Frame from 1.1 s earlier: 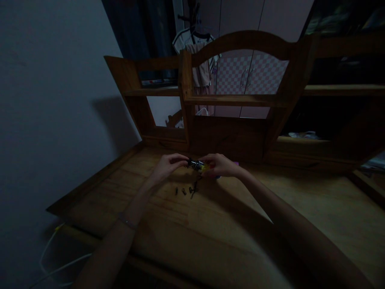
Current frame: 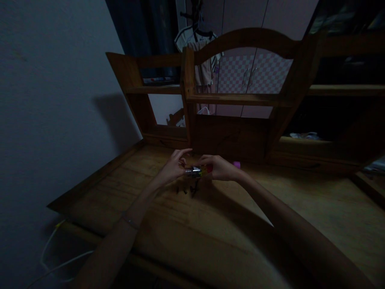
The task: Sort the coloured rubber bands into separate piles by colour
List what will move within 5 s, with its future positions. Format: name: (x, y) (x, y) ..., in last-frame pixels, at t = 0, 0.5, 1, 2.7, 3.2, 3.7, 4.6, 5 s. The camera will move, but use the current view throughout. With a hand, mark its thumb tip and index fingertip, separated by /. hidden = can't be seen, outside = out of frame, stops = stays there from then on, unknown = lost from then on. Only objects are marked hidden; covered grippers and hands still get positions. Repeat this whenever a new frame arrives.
clear bottle of coloured rubber bands: (200, 171) (199, 170) (208, 157) (251, 141) (322, 245) (263, 211) (223, 189) (225, 185)
bunch of black rubber bands: (194, 188) (194, 188) (194, 188) (198, 186) (194, 202) (195, 195) (197, 184) (216, 178)
left hand: (192, 170)/(193, 151) (197, 171)/(198, 158) (184, 154)/(185, 153) (201, 174)/(201, 172) (196, 193)/(195, 188) unknown
right hand: (203, 179)/(192, 168) (200, 180)/(190, 167) (209, 164)/(202, 149) (253, 151)/(245, 126) (328, 265)/(307, 214) (261, 222)/(257, 194) (231, 195)/(217, 182) (224, 194)/(218, 175)

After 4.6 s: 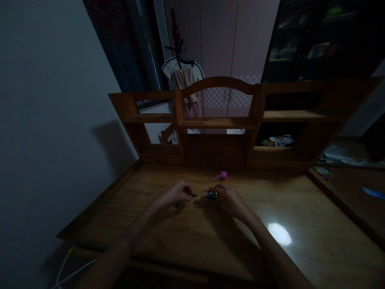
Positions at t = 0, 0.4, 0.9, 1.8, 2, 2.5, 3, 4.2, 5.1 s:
clear bottle of coloured rubber bands: (214, 197) (214, 193) (216, 189) (214, 189) (216, 188) (217, 189) (217, 190) (213, 194) (212, 194)
bunch of black rubber bands: (193, 195) (207, 189) (215, 183) (212, 182) (213, 181) (213, 182) (213, 182) hidden hidden
single black rubber band: (178, 204) (178, 204) (178, 204) (178, 204) (178, 203) (177, 202) (183, 201) (205, 186) hidden
left hand: (191, 198)/(193, 198) (205, 190)/(203, 187) (210, 178)/(214, 177) (196, 170)/(201, 167) (193, 197)/(195, 191) (176, 200)/(176, 201) (181, 200)/(183, 199) (205, 185)/(210, 181) (204, 185)/(209, 175)
right hand: (221, 200)/(209, 191) (215, 200)/(208, 186) (213, 197)/(212, 182) (212, 198)/(212, 183) (213, 197)/(213, 182) (214, 197)/(214, 182) (215, 195)/(214, 181) (210, 201)/(208, 187) (209, 202)/(208, 186)

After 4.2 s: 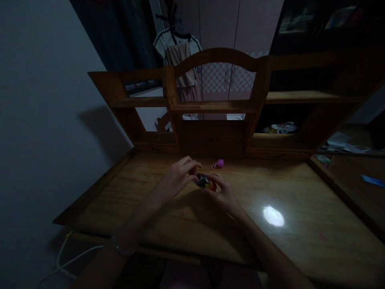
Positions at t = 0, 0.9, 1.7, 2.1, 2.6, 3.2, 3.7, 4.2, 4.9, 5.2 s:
clear bottle of coloured rubber bands: (207, 183) (206, 183) (205, 188) (203, 187) (205, 186) (207, 184) (212, 182) (241, 183) (258, 172) (261, 170)
left hand: (198, 174)/(204, 170) (197, 173)/(203, 164) (198, 181)/(203, 166) (198, 183)/(203, 171) (196, 181)/(199, 168) (201, 173)/(200, 167) (207, 173)/(207, 164) (233, 176)/(233, 166) (227, 167)/(227, 160) (230, 170)/(229, 163)
right hand: (204, 189)/(202, 175) (203, 191)/(202, 174) (201, 194)/(198, 179) (202, 193)/(196, 178) (203, 191)/(200, 177) (203, 190)/(203, 174) (206, 188)/(207, 172) (234, 189)/(233, 172) (256, 174)/(254, 162) (259, 176)/(260, 160)

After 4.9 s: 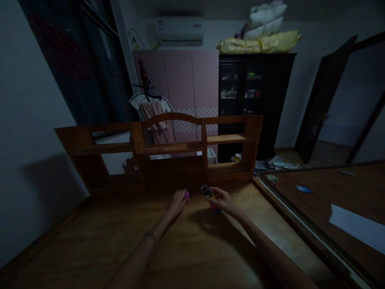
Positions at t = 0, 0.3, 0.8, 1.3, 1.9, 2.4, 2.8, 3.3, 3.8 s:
clear bottle of coloured rubber bands: (211, 197) (212, 195) (204, 209) (205, 210) (206, 209) (204, 214) (206, 211) (204, 214) (205, 215)
pink bottle cap with loop: (186, 195) (187, 198) (189, 203) (191, 205) (193, 205) (192, 212) stops
left hand: (190, 199)/(190, 191) (189, 200)/(190, 193) (191, 205)/(192, 203) (193, 207)/(194, 203) (191, 210)/(191, 200) (192, 207)/(193, 212) (193, 213)/(194, 200) (193, 214)/(196, 208) (185, 205)/(188, 204)
right hand: (210, 199)/(208, 189) (211, 200)/(209, 186) (205, 216)/(201, 205) (205, 216)/(201, 204) (204, 212)/(201, 206) (201, 218)/(199, 210) (203, 217)/(200, 209) (202, 218)/(199, 210) (202, 214)/(199, 210)

